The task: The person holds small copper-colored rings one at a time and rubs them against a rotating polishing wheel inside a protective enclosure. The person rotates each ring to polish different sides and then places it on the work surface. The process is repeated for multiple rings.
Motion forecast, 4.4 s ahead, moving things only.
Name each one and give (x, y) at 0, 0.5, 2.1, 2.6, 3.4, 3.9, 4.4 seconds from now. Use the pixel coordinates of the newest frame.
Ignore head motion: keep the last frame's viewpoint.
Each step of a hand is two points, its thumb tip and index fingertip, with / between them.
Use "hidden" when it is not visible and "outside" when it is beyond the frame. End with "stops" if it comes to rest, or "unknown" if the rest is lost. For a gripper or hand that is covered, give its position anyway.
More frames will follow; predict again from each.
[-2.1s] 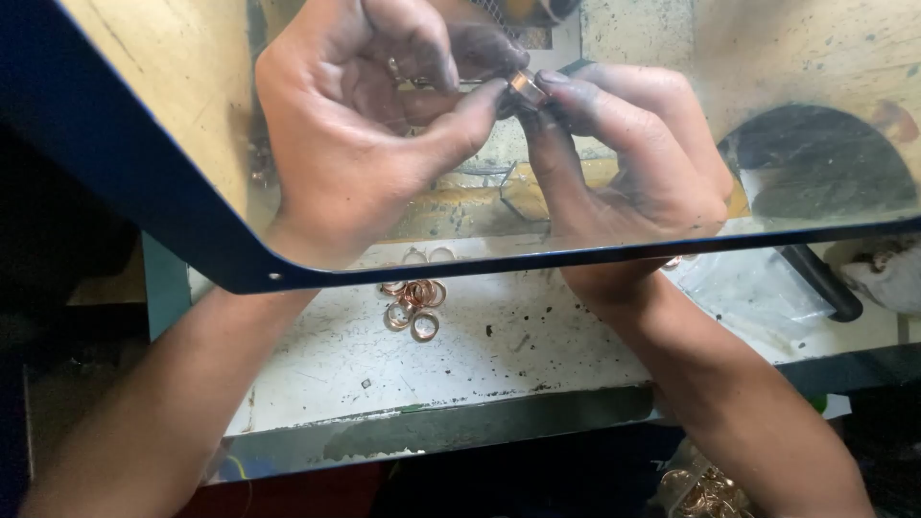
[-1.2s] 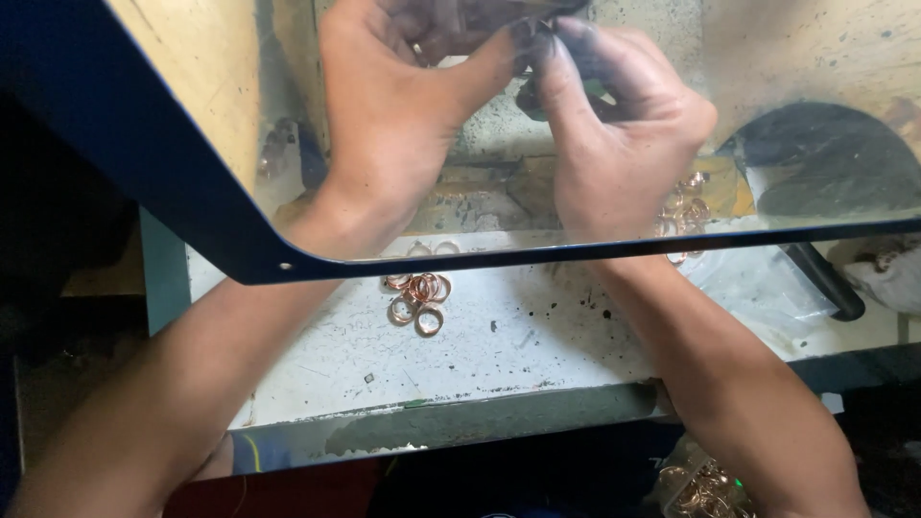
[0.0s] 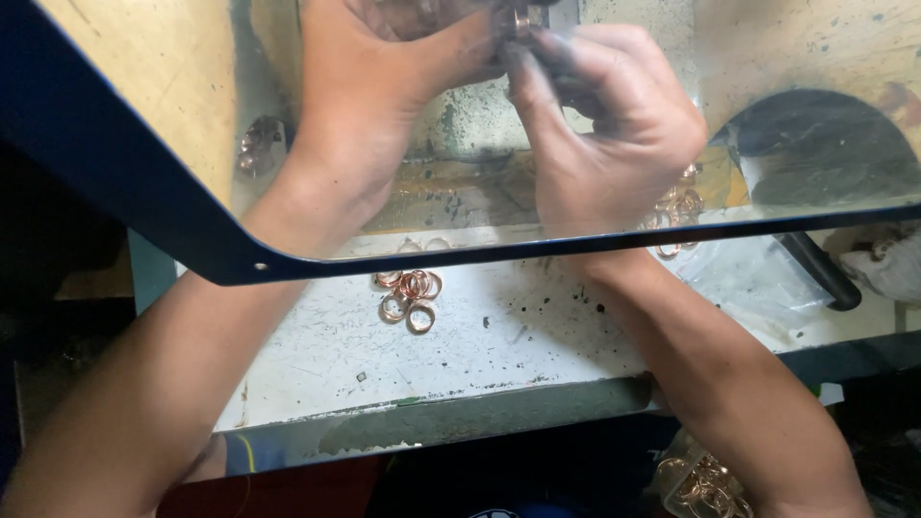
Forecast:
copper-colored ring: (521, 20) (493, 76) (507, 297) (523, 249) (532, 288) stops
left hand: (515, 22)/outside (488, 72)/(483, 34) (483, 295)/(514, 274) (517, 254)/(523, 223) (521, 299)/(524, 267) stops
right hand: (516, 47)/(529, 34) (485, 89)/(504, 81) (604, 303)/(610, 277) (537, 251)/(552, 221) (524, 308)/(545, 266) (525, 295)/(549, 260) (532, 295)/(546, 260)

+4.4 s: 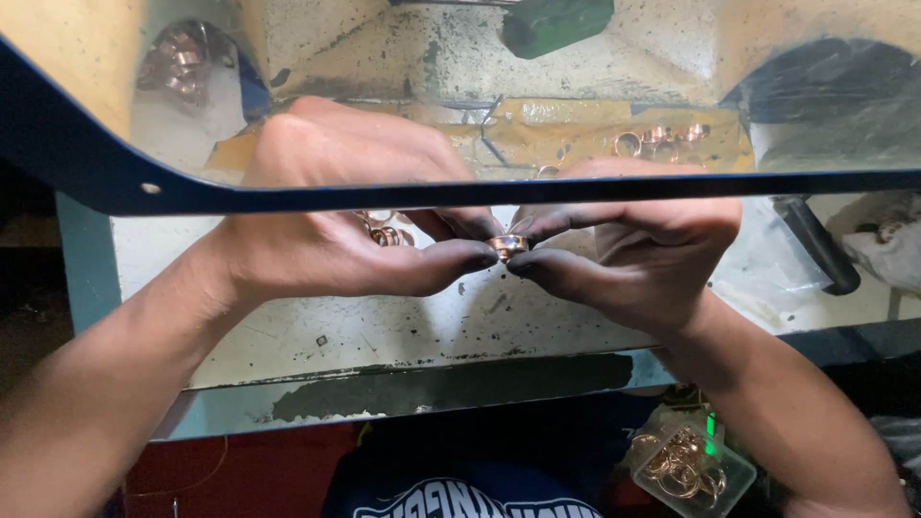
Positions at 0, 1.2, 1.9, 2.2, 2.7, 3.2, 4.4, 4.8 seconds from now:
copper-colored ring: (508, 246) (504, 245) (509, 227) (504, 58) outside outside outside outside
left hand: (502, 262)/(497, 227) (503, 238)/(514, 205) (492, 210)/(508, 194) (491, 52)/(494, 35) outside outside outside outside
right hand: (510, 262)/(529, 221) (503, 260)/(514, 226) (498, 241)/(514, 213) (490, 94)/(504, 64) outside outside outside outside

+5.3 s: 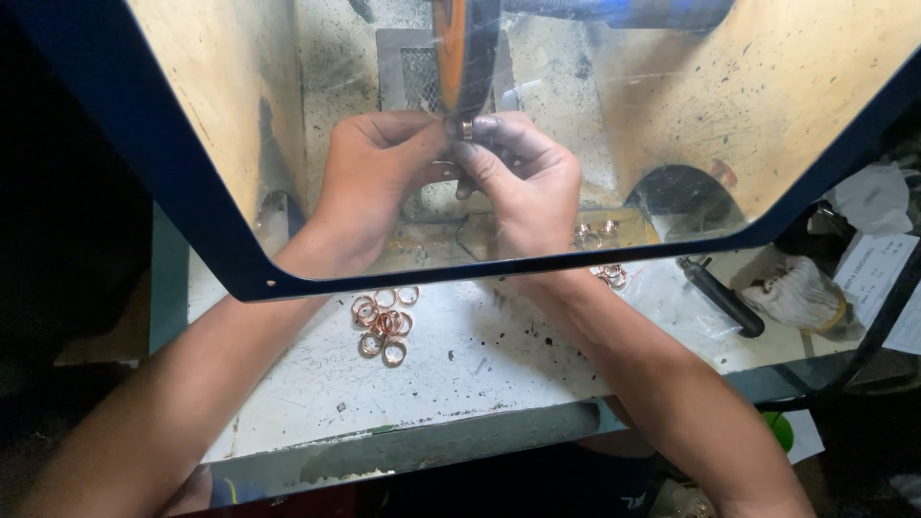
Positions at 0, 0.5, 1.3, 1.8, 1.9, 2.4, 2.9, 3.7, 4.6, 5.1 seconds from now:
copper-colored ring: (466, 129) (460, 125) (457, 124) (462, 127) (459, 124) (462, 127) (461, 126) (448, 147) (463, 133) (470, 135)
left hand: (472, 123)/(472, 123) (456, 117)/(462, 119) (457, 122)/(461, 117) (450, 126)/(460, 120) (448, 125)/(458, 121) (449, 120)/(434, 113) (451, 122)/(427, 105) (452, 165)/(434, 135) (450, 128)/(412, 112) (457, 132)/(423, 117)
right hand: (455, 141)/(462, 122) (459, 135)/(456, 120) (458, 137)/(451, 124) (457, 137)/(459, 127) (456, 135)/(459, 126) (454, 140)/(456, 126) (455, 135)/(452, 126) (447, 160)/(454, 152) (461, 143)/(464, 131) (460, 151)/(464, 137)

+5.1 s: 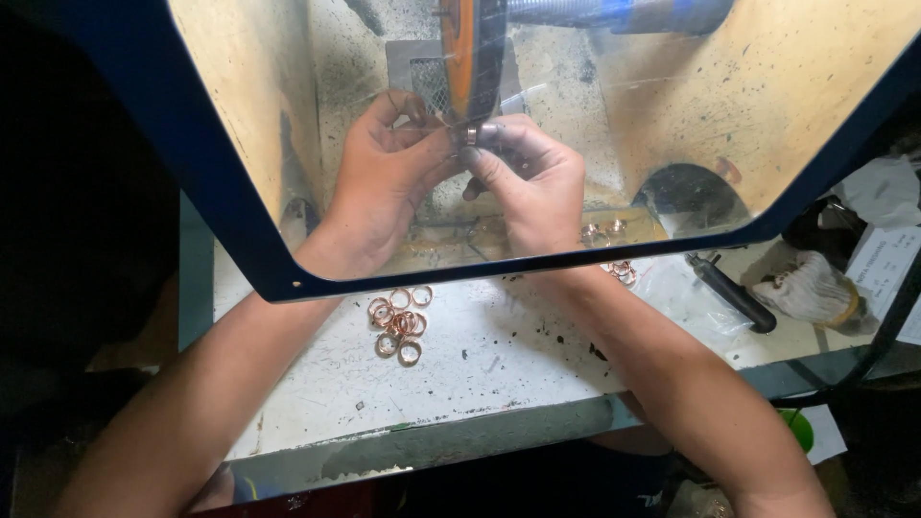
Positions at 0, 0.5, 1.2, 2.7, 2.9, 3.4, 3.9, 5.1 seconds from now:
right hand: (461, 150)/(465, 137) (465, 137)/(460, 132) (463, 138)/(458, 130) (459, 126)/(455, 129) (452, 136)/(456, 126) (464, 127)/(460, 129) (460, 142)/(461, 131) (472, 146)/(473, 142)

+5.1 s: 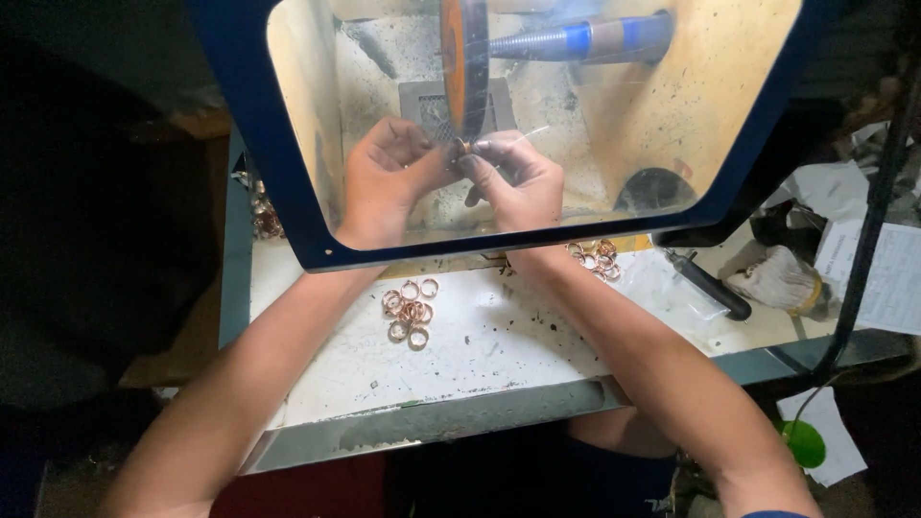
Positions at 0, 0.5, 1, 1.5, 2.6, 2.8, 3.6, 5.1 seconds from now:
copper-colored ring: hidden hidden hidden (459, 261) (472, 154) (464, 145) (458, 151) (467, 144)
left hand: (453, 149)/(432, 143) (455, 146)/(431, 145) (436, 153)/(422, 154) (440, 159)/(427, 158) (466, 166)/(454, 144) (461, 152)/(451, 137) (455, 162)/(436, 141) (460, 147)/(434, 134)
right hand: (463, 154)/(464, 152) (461, 147)/(461, 151) (517, 249)/(518, 238) (469, 271)/(454, 256) (474, 161)/(474, 146) (469, 152)/(468, 139) (460, 159)/(460, 149) (466, 148)/(463, 143)

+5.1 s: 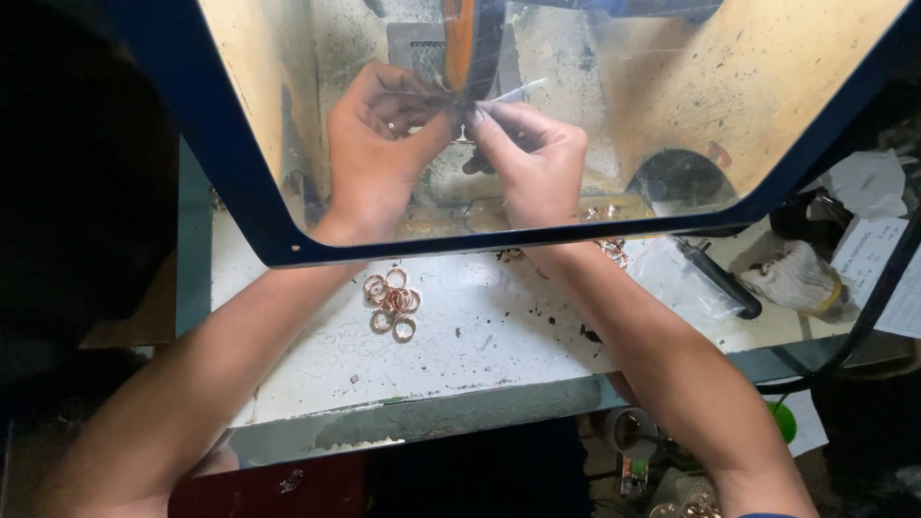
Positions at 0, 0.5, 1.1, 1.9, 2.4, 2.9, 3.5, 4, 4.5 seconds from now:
left hand: (461, 112)/(430, 94) (458, 112)/(423, 92) (450, 135)/(417, 106) (459, 110)/(419, 94) (460, 111)/(423, 95) (460, 117)/(426, 101) (448, 123)/(403, 98) (452, 131)/(437, 90) (455, 115)/(463, 108)
right hand: (468, 114)/(464, 106) (467, 113)/(465, 104) (469, 136)/(469, 117) (468, 124)/(468, 117) (464, 118)/(467, 113) (468, 117)/(469, 116) (457, 140)/(462, 119) (461, 144)/(466, 121) (464, 133)/(463, 120)

